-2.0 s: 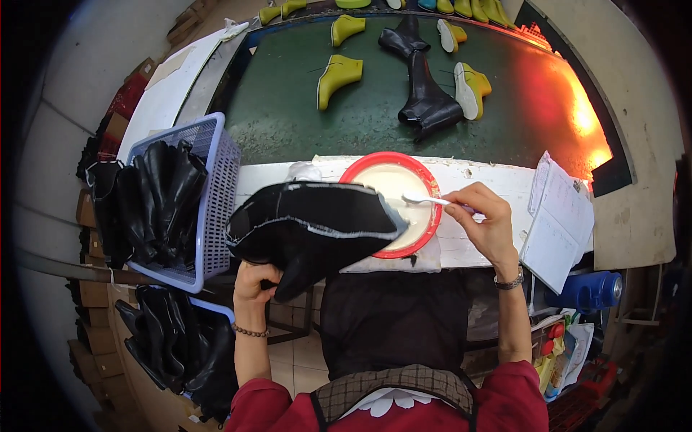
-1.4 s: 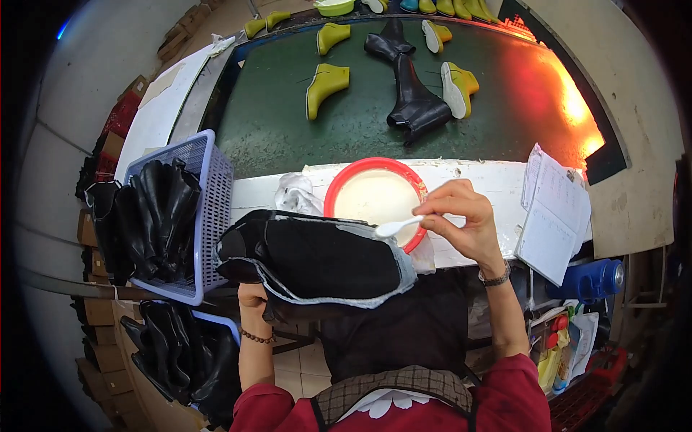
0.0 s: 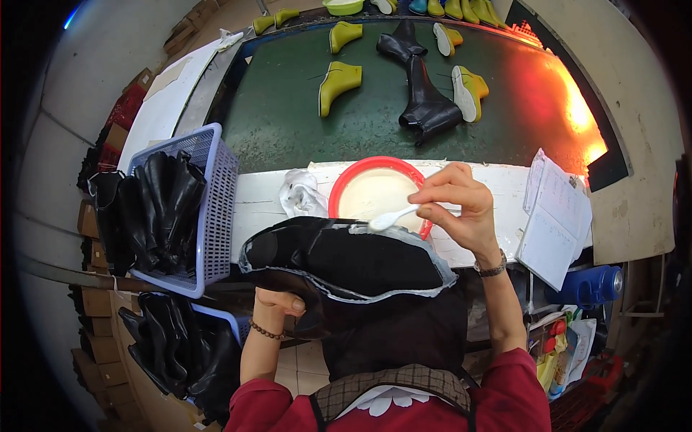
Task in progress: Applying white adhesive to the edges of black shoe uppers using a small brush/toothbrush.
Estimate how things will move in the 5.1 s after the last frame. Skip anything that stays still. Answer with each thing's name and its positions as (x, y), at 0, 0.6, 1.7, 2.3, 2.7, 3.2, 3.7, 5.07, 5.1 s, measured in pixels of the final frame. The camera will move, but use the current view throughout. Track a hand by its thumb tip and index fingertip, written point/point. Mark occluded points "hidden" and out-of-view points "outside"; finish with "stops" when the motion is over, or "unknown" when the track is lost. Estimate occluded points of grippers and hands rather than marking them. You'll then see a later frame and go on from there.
white toothbrush: (404, 212) (396, 217) (481, 168) (473, 169) (474, 171) (456, 191) (428, 213) (427, 205) (426, 207)
black boot upper: (344, 268) (382, 287) (291, 106) (297, 114) stops
black boot upper: hidden hidden hidden (148, 191) (217, 200) (271, 219) (272, 223) (293, 209) (291, 209)
left hand: (300, 297)/(312, 241) (341, 315)/(366, 284) (296, 134)/(283, 111) (158, 203)/(147, 197) (209, 239)/(206, 223) (280, 247)/(245, 213) (268, 212)/(242, 178) (286, 189)/(274, 181) (286, 190)/(271, 178)
right hand: (417, 213)/(417, 200) (412, 215)/(409, 199) (480, 184)/(474, 190) (476, 186)/(470, 186) (475, 186)/(468, 185) (463, 196)/(460, 191) (440, 214)/(443, 209) stops

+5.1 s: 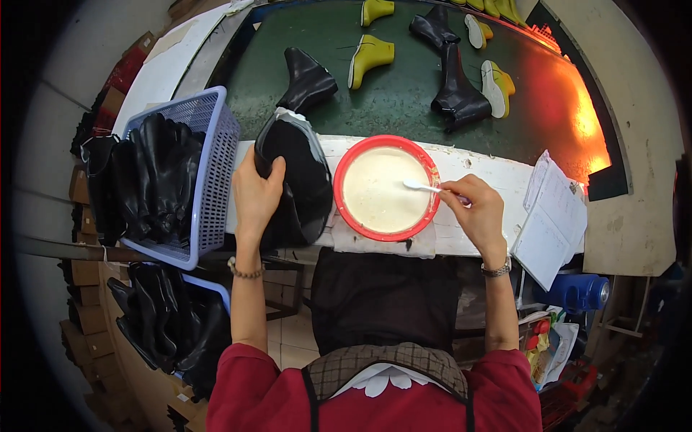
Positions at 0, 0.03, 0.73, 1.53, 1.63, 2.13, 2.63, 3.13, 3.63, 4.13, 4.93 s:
white toothbrush: (431, 189) (430, 191) (437, 188) (436, 162) (439, 161) (427, 186) (420, 194) (427, 183) (416, 193) (424, 192) (431, 193)
black boot upper: (295, 181) (293, 182) (297, 190) (354, 183) (353, 180) (350, 167) (313, 143) (324, 216) (330, 230) (336, 232) (352, 237)
left hand: (290, 161)/(277, 152) (290, 162)/(274, 148) (280, 242)/(271, 190) (329, 245)/(309, 200) (328, 243)/(310, 196) (330, 232)/(304, 181) (295, 199)/(268, 161) (277, 246)/(274, 231) (278, 256)/(287, 217) (283, 259)/(294, 222) (296, 263)/(309, 236)
right hand: (441, 197)/(443, 190) (440, 196)/(443, 191) (447, 198)/(450, 191) (448, 176)/(448, 165) (452, 174)/(455, 161) (443, 192)/(447, 177) (436, 206)/(438, 198) (438, 186)/(439, 173) (429, 196)/(428, 185) (433, 196)/(433, 184) (440, 198)/(441, 184)

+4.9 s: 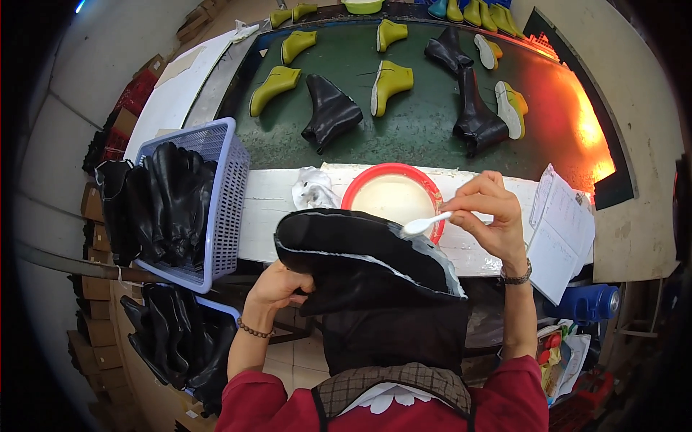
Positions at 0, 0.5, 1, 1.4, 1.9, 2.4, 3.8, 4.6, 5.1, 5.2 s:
white toothbrush: (437, 218) (393, 217) (407, 201) (463, 202) (450, 221) (457, 214) (440, 218) (410, 238) (440, 218) (439, 221)
black boot upper: (362, 262) (395, 286) (363, 255) (304, 147) (339, 50) (353, 48) (367, 56) stops
black boot upper: hidden hidden hidden hidden hidden hidden (337, 264) (331, 223) (302, 206) (305, 207)
left hand: (308, 288)/(321, 262) (341, 304)/(364, 273) (310, 293)/(336, 266) (300, 211)/(303, 205) (342, 64)/(347, 65) (343, 64)/(331, 50) (333, 249)/(333, 237) (312, 203)/(306, 190) (308, 231)/(261, 190) (315, 253)/(267, 201)
right hand: (446, 223)/(446, 210) (412, 218)/(410, 205) (423, 203)/(420, 193) (472, 200)/(470, 207) (460, 214)/(460, 220) (472, 205)/(466, 217) (453, 224)/(457, 219) (424, 240)/(426, 228) (452, 223)/(458, 220) (450, 226)/(456, 223)

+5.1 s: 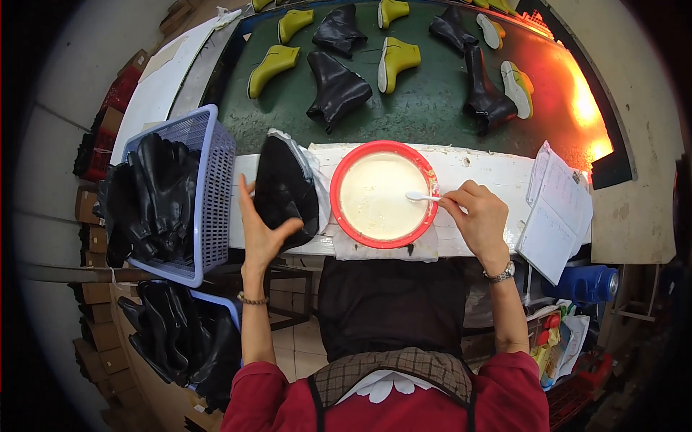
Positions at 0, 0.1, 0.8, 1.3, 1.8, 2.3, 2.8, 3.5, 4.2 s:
white toothbrush: (431, 198) (430, 201) (442, 199) (426, 178) (438, 165) (406, 232) (432, 197) (433, 211) (401, 192)
black boot upper: (288, 191) (291, 191) (280, 179) (342, 178) (346, 159) (329, 128) (313, 179) (304, 231) (357, 255)
left hand: (296, 217)/(245, 177) (304, 238)/(252, 188) (270, 240)/(255, 195) (332, 240)/(290, 207) (334, 225)/(292, 204) (319, 188)/(281, 176) (256, 215)/(256, 184) (240, 226)/(240, 210) (295, 234)/(298, 214)
right hand: (444, 202)/(450, 199) (442, 206)/(449, 202) (453, 208)/(457, 205) (438, 192)/(438, 182) (446, 184)/(448, 172) (421, 238)/(424, 224) (442, 201)/(448, 197) (444, 214)/(447, 203) (413, 196)/(413, 182)

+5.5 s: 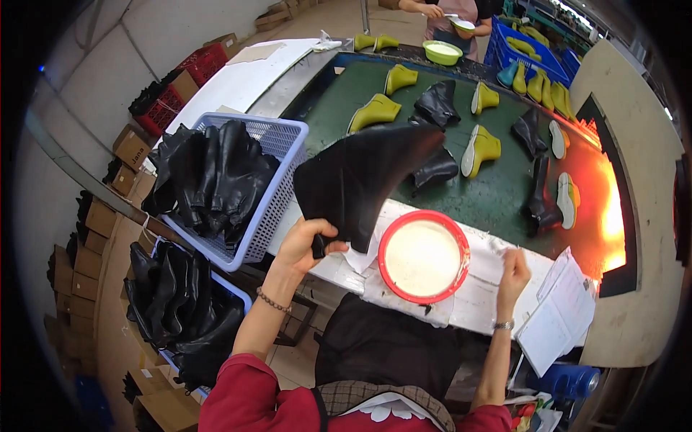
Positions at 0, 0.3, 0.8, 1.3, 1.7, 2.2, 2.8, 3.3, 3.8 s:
white toothbrush: (500, 251) (467, 260) (471, 276) (476, 271) (476, 255) (473, 254) (473, 233) (459, 228) (460, 262)
black boot upper: (357, 178) (324, 98) (342, 86) (335, 94) (345, 90) stops
black boot upper: hidden hidden hidden hidden hidden (225, 147) (392, 318) (418, 300) (357, 286)
left hand: (329, 228)/(335, 213) (326, 126)/(319, 129) (339, 96)/(326, 94) (358, 94)/(347, 79) (293, 132)/(287, 111) (218, 167)/(206, 158) (388, 304)/(409, 293) (410, 350)/(405, 259) (354, 292)/(356, 282)
right hand: (503, 253)/(500, 255) (477, 261)/(474, 264) (481, 270)/(475, 277) (487, 267)/(481, 273) (490, 258)/(480, 265) (482, 258)/(479, 258) (439, 262)/(438, 235) (423, 243)/(435, 249) (471, 271)/(475, 265)

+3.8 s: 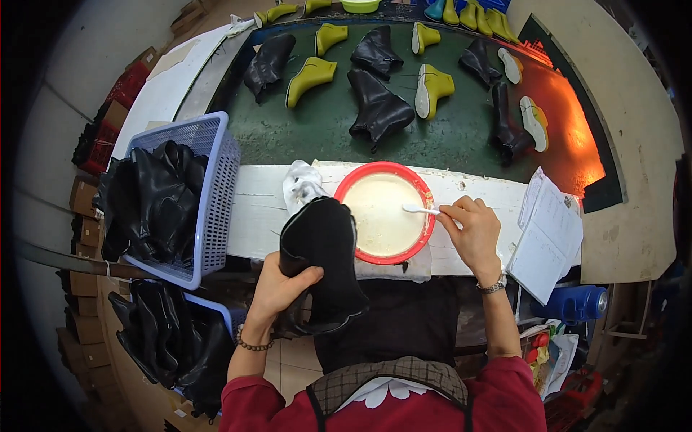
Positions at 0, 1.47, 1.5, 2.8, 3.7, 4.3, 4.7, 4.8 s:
white toothbrush: (427, 211) (398, 190) (405, 189) (424, 203) (406, 227) (397, 231) (386, 249) (393, 229)
black boot upper: (321, 265) (332, 260) (322, 245) (293, 202) (336, 204) (340, 179) (331, 165) (318, 172)
left hand: (319, 272)/(320, 260) (329, 262)/(328, 244) (321, 251)/(317, 234) (299, 260)/(274, 215) (329, 267)/(310, 215) (334, 240)/(310, 187) (324, 223)/(304, 178) (309, 223)/(293, 182)
right hand: (441, 217)/(445, 210) (413, 207)/(412, 195) (421, 202)/(421, 191) (437, 215)/(440, 204) (420, 232)/(426, 219) (413, 236)/(417, 220) (403, 255)/(404, 240) (410, 242)/(410, 230)

